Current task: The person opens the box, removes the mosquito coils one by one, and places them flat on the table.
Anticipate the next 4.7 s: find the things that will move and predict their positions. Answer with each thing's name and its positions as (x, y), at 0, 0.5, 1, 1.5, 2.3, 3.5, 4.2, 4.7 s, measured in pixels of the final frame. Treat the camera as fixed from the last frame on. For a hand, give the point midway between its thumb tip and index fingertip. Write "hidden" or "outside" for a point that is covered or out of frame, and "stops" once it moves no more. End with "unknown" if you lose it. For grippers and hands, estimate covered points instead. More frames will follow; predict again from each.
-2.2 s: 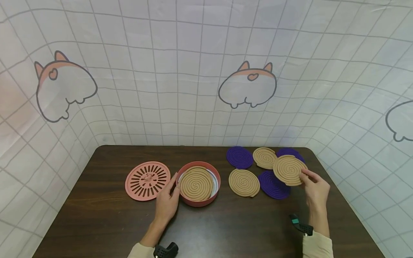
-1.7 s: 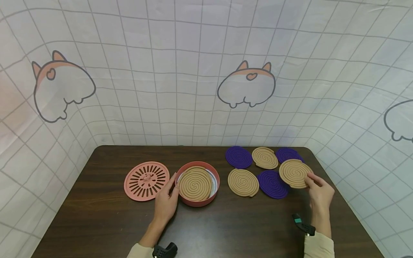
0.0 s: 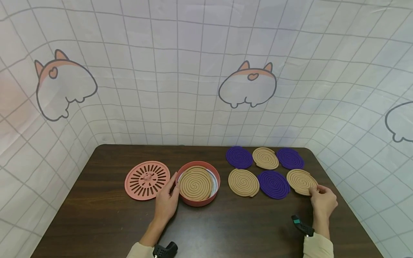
right hand: (310, 186) (310, 186) (312, 180) (306, 174) (291, 165) (264, 156) (242, 154) (228, 156)

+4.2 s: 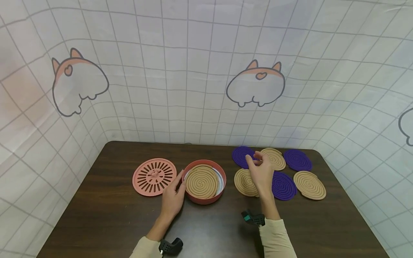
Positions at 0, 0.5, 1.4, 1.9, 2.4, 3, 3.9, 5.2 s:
right hand: (249, 153) (235, 156) (216, 164) (210, 170) (207, 174) (208, 173) stops

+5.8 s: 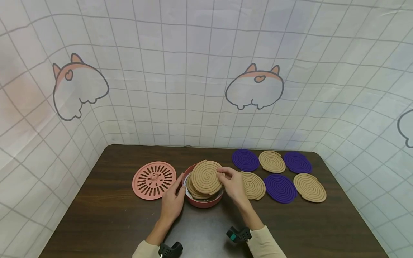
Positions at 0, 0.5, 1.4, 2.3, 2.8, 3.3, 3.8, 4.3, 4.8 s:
tan spiral mosquito coil: (207, 177) (214, 177) (228, 178) (240, 183) (246, 188) (245, 197) (247, 206) (250, 212) (256, 217)
right hand: (216, 170) (223, 171) (236, 171) (249, 177) (254, 181) (253, 189) (253, 196) (256, 199) (259, 200)

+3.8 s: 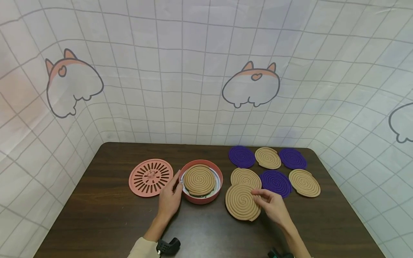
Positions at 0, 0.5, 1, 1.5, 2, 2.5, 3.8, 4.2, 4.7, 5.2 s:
tan spiral mosquito coil: (243, 202) (246, 208) (252, 213) stops
right hand: (249, 192) (252, 195) (256, 197) (258, 196) (257, 196) (254, 186) (233, 172) (225, 170) (215, 169) (208, 169)

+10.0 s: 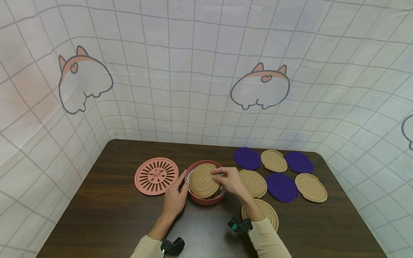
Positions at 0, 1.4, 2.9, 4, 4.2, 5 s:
tan spiral mosquito coil: (205, 181) (227, 179) (263, 188) (285, 201) (290, 203) (299, 214)
right hand: (211, 174) (234, 174) (270, 183) (292, 197) (296, 199) (304, 210)

